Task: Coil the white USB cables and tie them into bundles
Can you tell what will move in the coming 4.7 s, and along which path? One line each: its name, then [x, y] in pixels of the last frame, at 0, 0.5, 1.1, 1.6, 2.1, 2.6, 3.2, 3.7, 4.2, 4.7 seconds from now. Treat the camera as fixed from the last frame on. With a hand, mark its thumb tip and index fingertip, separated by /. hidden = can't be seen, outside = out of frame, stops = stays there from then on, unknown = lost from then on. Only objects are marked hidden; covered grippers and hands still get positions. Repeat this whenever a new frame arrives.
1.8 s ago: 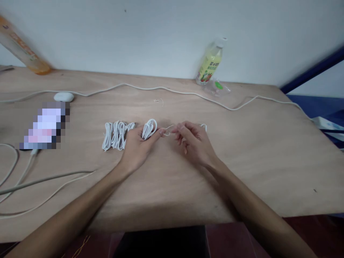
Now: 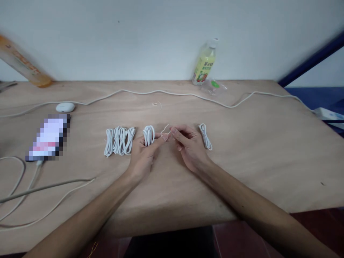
white USB cable: [149, 135] [148, 135] [146, 134] [148, 135] [147, 136] [147, 134] [160, 141] [161, 148] [171, 140] [168, 143]
thin white twist tie: [164, 130] [163, 131] [167, 130] [168, 131] [167, 132] [166, 131] [178, 140] hidden hidden hidden
left hand: [170, 134]/[167, 140] [169, 133]/[168, 139] [166, 131]/[166, 135] [168, 133]/[167, 135] [167, 132]/[165, 136] [166, 130]/[163, 136] [160, 130]/[169, 135] [161, 134]/[159, 126] [176, 137]/[174, 139] [169, 136]/[170, 126]
right hand: [169, 129]/[170, 131] [169, 129]/[168, 133] [170, 128]/[169, 134] [172, 128]/[171, 135] [171, 128]/[170, 137] [169, 129]/[170, 135] [181, 129]/[181, 131] [163, 152]/[158, 147] [171, 135]/[171, 140] [168, 138]/[170, 137]

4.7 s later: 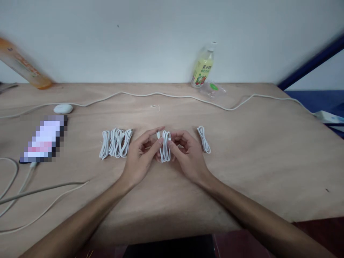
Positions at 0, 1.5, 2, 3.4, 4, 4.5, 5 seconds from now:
white USB cable: [165, 146] [164, 155] [165, 156] [166, 158] [164, 160] stops
left hand: [166, 139]/[167, 129] [167, 139]/[168, 135] [166, 138]/[168, 136] [163, 143]/[166, 138] [166, 145]/[161, 144] [166, 147]/[160, 144] [167, 149]/[161, 144]
right hand: [165, 141]/[167, 139] [166, 139]/[161, 145] [166, 138]/[159, 142] [164, 141]/[157, 148] [163, 144]/[161, 156] [161, 147]/[159, 159] [161, 147]/[160, 159]

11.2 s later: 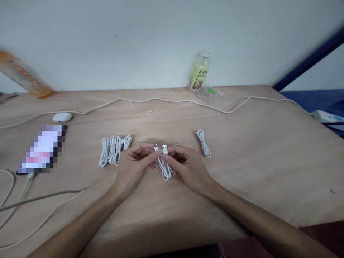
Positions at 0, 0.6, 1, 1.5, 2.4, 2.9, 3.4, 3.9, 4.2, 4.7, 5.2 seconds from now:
left hand: [166, 153]/[158, 149] [161, 147]/[163, 144] stops
right hand: [159, 154]/[157, 161] [168, 147]/[166, 161] [164, 148]/[159, 155] [164, 147]/[160, 153] stops

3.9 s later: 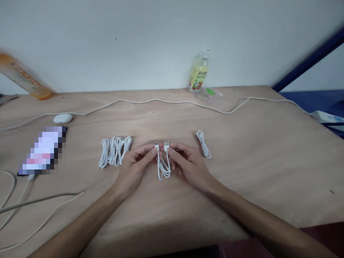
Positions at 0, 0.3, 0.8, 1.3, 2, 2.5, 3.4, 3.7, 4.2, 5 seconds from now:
left hand: [161, 148]/[164, 146] [162, 148]/[165, 147] [162, 148]/[165, 146] [161, 149]/[165, 146] [162, 150]/[165, 145] [162, 151]/[166, 145] [162, 151]/[166, 145] [163, 151]/[167, 146] [163, 150]/[166, 147] [164, 151]/[162, 153]
right hand: [164, 148]/[158, 153] [164, 148]/[158, 153] [164, 148]/[159, 154] [164, 148]/[157, 152] [163, 151]/[159, 155] [163, 151]/[158, 154] [163, 150]/[160, 155] [163, 150]/[159, 155] [162, 153]/[159, 152] [161, 154]/[170, 156]

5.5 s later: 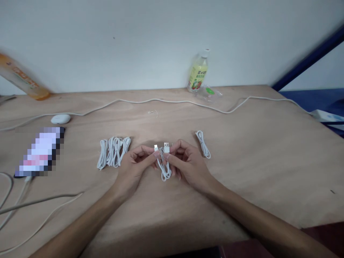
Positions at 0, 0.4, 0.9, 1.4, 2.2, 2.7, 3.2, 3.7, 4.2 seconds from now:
white USB cable: [164, 165] [164, 165] [164, 163] [162, 162] [159, 150] [153, 156] [156, 159] [157, 157] [153, 158]
left hand: [165, 152]/[160, 157] [164, 153]/[159, 158] [158, 147]/[157, 151] [156, 156]/[155, 163] [157, 153]/[157, 142] [156, 150]/[158, 152] [159, 153]/[159, 158] [157, 149]/[155, 157] [152, 150]/[152, 154]
right hand: [160, 154]/[170, 157] [161, 154]/[170, 156] [161, 153]/[169, 156] [167, 152]/[168, 155] [162, 153]/[167, 150] [166, 151]/[166, 150] [159, 160]/[161, 163] [159, 158]/[162, 162] [157, 163]/[160, 166]

